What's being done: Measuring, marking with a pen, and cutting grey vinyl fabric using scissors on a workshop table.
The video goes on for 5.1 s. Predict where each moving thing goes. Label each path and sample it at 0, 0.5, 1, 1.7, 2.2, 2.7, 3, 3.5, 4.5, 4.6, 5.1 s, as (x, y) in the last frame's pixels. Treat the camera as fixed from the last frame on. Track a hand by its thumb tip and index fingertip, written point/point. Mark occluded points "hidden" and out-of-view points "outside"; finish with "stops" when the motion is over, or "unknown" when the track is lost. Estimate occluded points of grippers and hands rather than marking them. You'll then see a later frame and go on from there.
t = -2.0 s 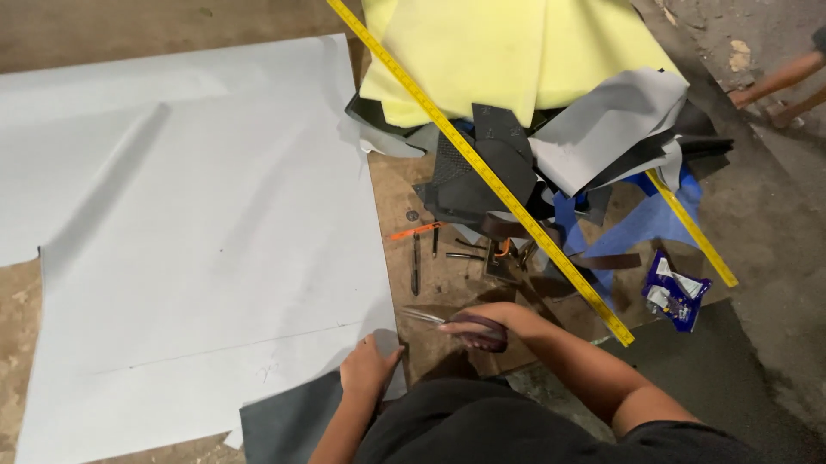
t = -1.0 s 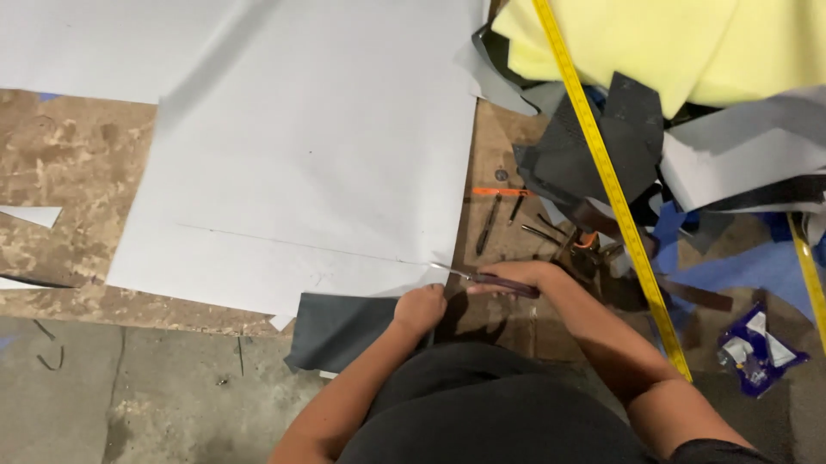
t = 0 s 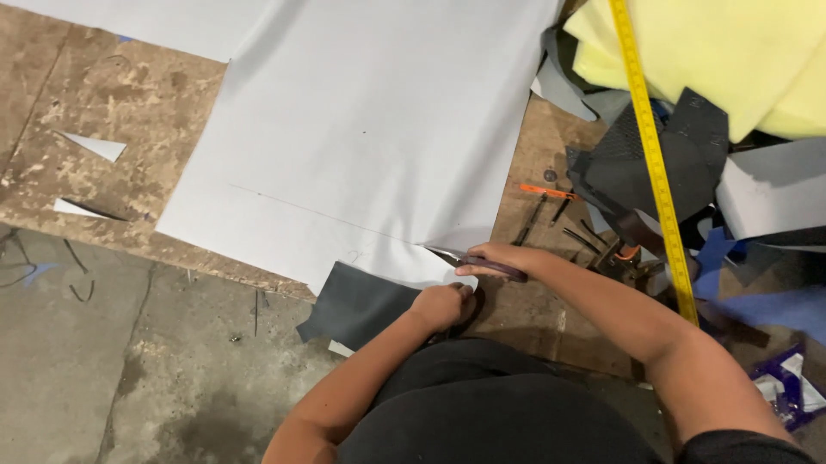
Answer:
brown-handled scissors: (472, 260) (439, 249) (400, 243) (309, 219) (254, 196) (205, 174) (198, 179) (433, 187) (453, 183) stops
large grey vinyl sheet: (361, 122) (366, 122) (368, 123) (358, 115) (355, 108) (349, 101) (338, 47) stops
long grey and black vinyl strip: hidden hidden hidden (343, 262) (314, 255) (277, 242) (265, 247) (224, 226) (539, 259) (528, 248) (515, 261)
short black vinyl piece with grey back: (359, 307) (344, 310) (324, 305) (285, 299) (266, 286) (271, 282) (275, 278) (285, 268) (311, 196) (306, 202) (296, 213)
left hand: (459, 302)/(468, 291) (461, 310)/(470, 302) (463, 327)/(472, 321) (446, 360)/(460, 360) (421, 337)/(441, 347) (388, 310)/(411, 319) (381, 306)/(403, 314) (372, 260)/(362, 269) (293, 206)/(293, 202) (302, 206)/(290, 193) (277, 175)/(243, 143)
right hand: (453, 271)/(467, 268) (416, 262)/(434, 257) (372, 252)/(392, 243) (278, 228)/(309, 227) (222, 208)/(258, 204) (167, 183)/(202, 181) (187, 191)/(207, 179) (418, 213)/(407, 195) (623, 260)/(659, 230) (598, 257)/(628, 227) (548, 295)/(568, 270)

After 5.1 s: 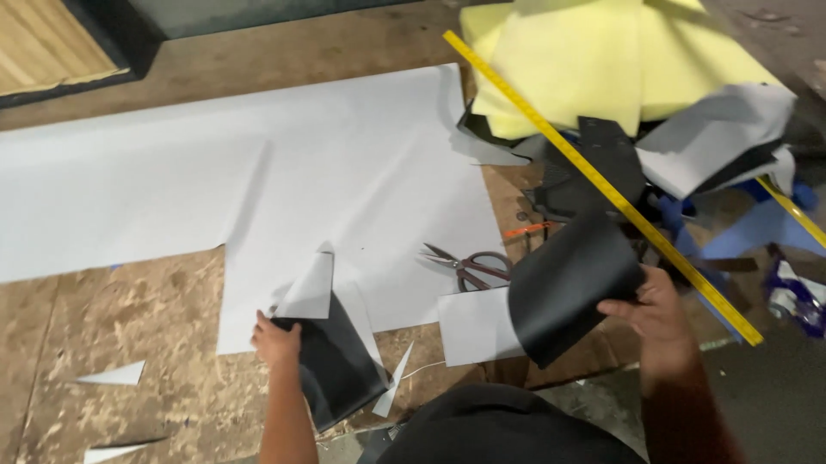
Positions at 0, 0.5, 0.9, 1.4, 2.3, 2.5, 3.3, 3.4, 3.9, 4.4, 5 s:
brown-handled scissors: (467, 267) (467, 267) (467, 267) (467, 267) (467, 267) (467, 267) (467, 267) (467, 267) (467, 267) (462, 263) (499, 284)
long grey and black vinyl strip: (555, 294) (501, 324) (446, 289) (406, 284) (466, 328) (458, 327) (494, 283) (506, 271) (664, 62) (608, 145) (608, 145)
short black vinyl piece with grey back: (332, 348) (388, 301) (414, 346) (410, 316) (469, 351) (458, 347) (495, 291) (507, 279) (667, 70) (604, 158) (604, 158)
left hand: (300, 322)/(259, 307) (348, 275)/(364, 263) (400, 331)/(403, 316) (364, 286)/(388, 272) (409, 328)/(435, 322) (438, 313)/(442, 300) (485, 268)/(469, 258) (473, 271)/(457, 262) (398, 331)/(403, 313) (389, 324)/(396, 308) (393, 322)/(390, 317)
right hand: (598, 308)/(601, 280) (540, 342)/(527, 302) (462, 258)/(467, 242) (470, 273)/(482, 219) (507, 295)/(491, 277) (488, 306)/(478, 273) (536, 260)/(531, 258) (540, 230)/(534, 225) (718, 90)/(722, 77) (482, 288)/(478, 271) (513, 306)/(518, 288)

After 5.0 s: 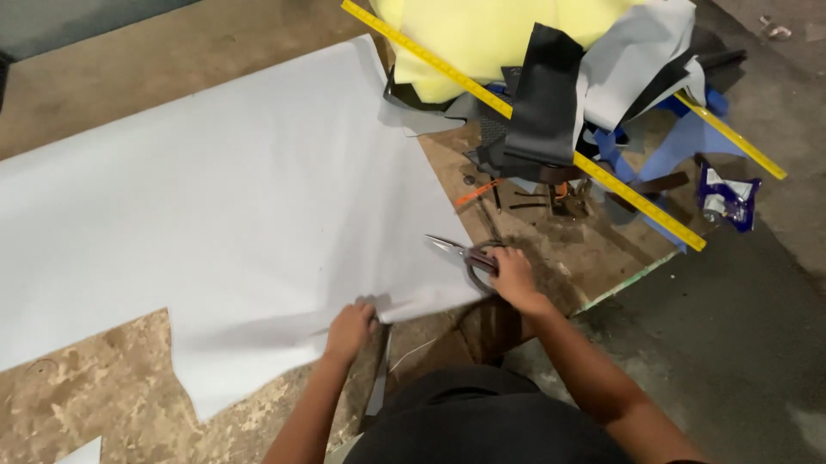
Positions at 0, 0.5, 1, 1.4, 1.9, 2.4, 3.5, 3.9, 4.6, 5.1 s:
brown-handled scissors: (472, 258) (567, 261) stops
large grey vinyl sheet: (258, 219) (263, 244) (253, 244) (262, 242) (265, 239) (268, 236) (275, 239) (272, 248) stops
long grey and black vinyl strip: (546, 97) (546, 97) (546, 97) (542, 94) (640, 16) (634, 78) stops
short black vinyl piece with grey back: (543, 113) (543, 113) (543, 113) (544, 104) (642, 17) (639, 80) (639, 80) (639, 80) (639, 80) hidden
long yellow ruler: (516, 119) (516, 119) (516, 119) (516, 119) (516, 119) (516, 119) (516, 119) (553, 128) (484, 141) outside
left hand: (374, 321)/(371, 317) (398, 354)/(395, 352) (402, 354)/(392, 340) (460, 332)/(458, 299) (468, 322)/(476, 295) (483, 323)/(491, 303) (500, 332)/(495, 330) (499, 333)/(502, 327) (415, 318)/(419, 303) outside

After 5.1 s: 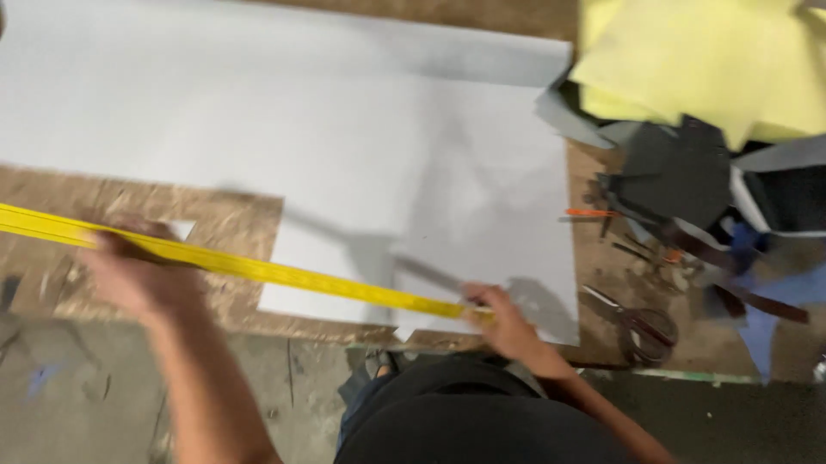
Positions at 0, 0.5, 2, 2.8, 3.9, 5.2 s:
long yellow ruler: (219, 262) (13, 222) (110, 381) (186, 344) (178, 343) (157, 330)
black pen: hidden (453, 285) (313, 293) (324, 284) (324, 259) (328, 214)
left hand: (93, 234)/(107, 232) (52, 336)/(68, 353) (291, 404)/(298, 426) (316, 338)/(324, 348) stops
right hand: (464, 315)/(467, 294) (450, 280)/(450, 261) (320, 298)/(305, 285) (328, 295)/(315, 277) (321, 270)/(323, 274) (329, 223)/(332, 227)

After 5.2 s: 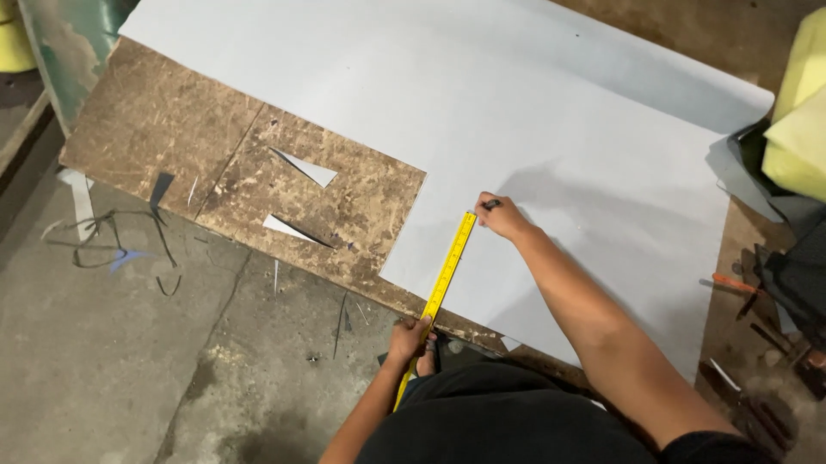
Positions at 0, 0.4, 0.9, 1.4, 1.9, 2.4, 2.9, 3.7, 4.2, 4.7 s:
long yellow ruler: (434, 304) (431, 302) (501, 338) (588, 371) (597, 378) stops
black pen: (489, 204) (487, 209) (686, 292) (802, 355) (770, 349) (744, 333) (748, 339) (691, 288) (675, 326) (684, 329)
left hand: (431, 317)/(432, 331) (427, 315)/(426, 327) (498, 356)/(492, 367) (594, 386)/(583, 393) (603, 390)/(596, 400) stops
right hand: (476, 210)/(476, 215) (478, 213)/(479, 216) (670, 274)/(661, 272) (777, 339)/(767, 334) (747, 334)/(745, 331) (722, 332)/(726, 315) (725, 328)/(732, 323) (677, 290)/(673, 281) (662, 334)/(654, 327) (668, 335)/(663, 329)

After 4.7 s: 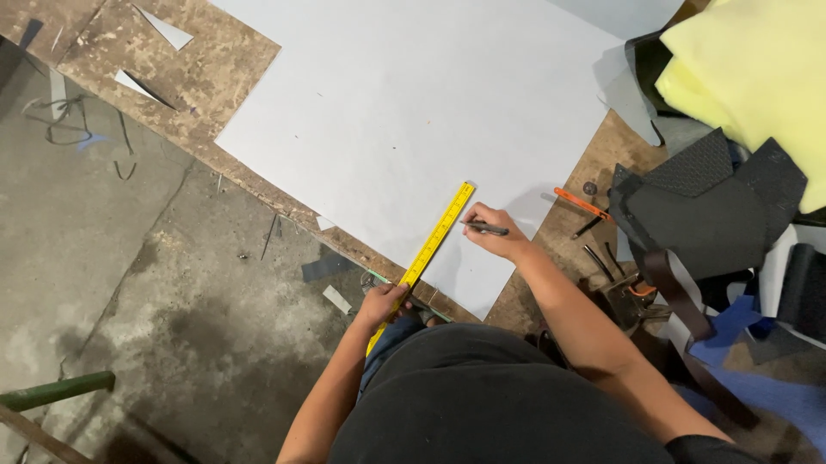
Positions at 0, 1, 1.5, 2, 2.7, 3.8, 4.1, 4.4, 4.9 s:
long yellow ruler: (412, 275) (413, 274) (412, 275) (411, 275) (283, 218) (385, 197) (385, 207) (382, 196) (382, 189)
black pen: (485, 227) (469, 220) (463, 220) (483, 181) (534, 282) (485, 294) (483, 300) (487, 292) (373, 150)
left hand: (408, 285)/(407, 298) (408, 284)/(406, 299) (407, 284)/(406, 298) (406, 285)/(406, 298) (283, 237)/(300, 249) (261, 110)/(266, 121) (285, 140)/(249, 113) (288, 139)/(249, 106) (295, 139)/(256, 104)
right hand: (466, 231)/(466, 226) (451, 229)/(455, 235) (446, 223)/(456, 234) (466, 183)/(465, 189) (516, 265)/(538, 248) (482, 278)/(490, 262) (486, 288)/(495, 272) (494, 276)/(499, 262) (350, 141)/(356, 137)

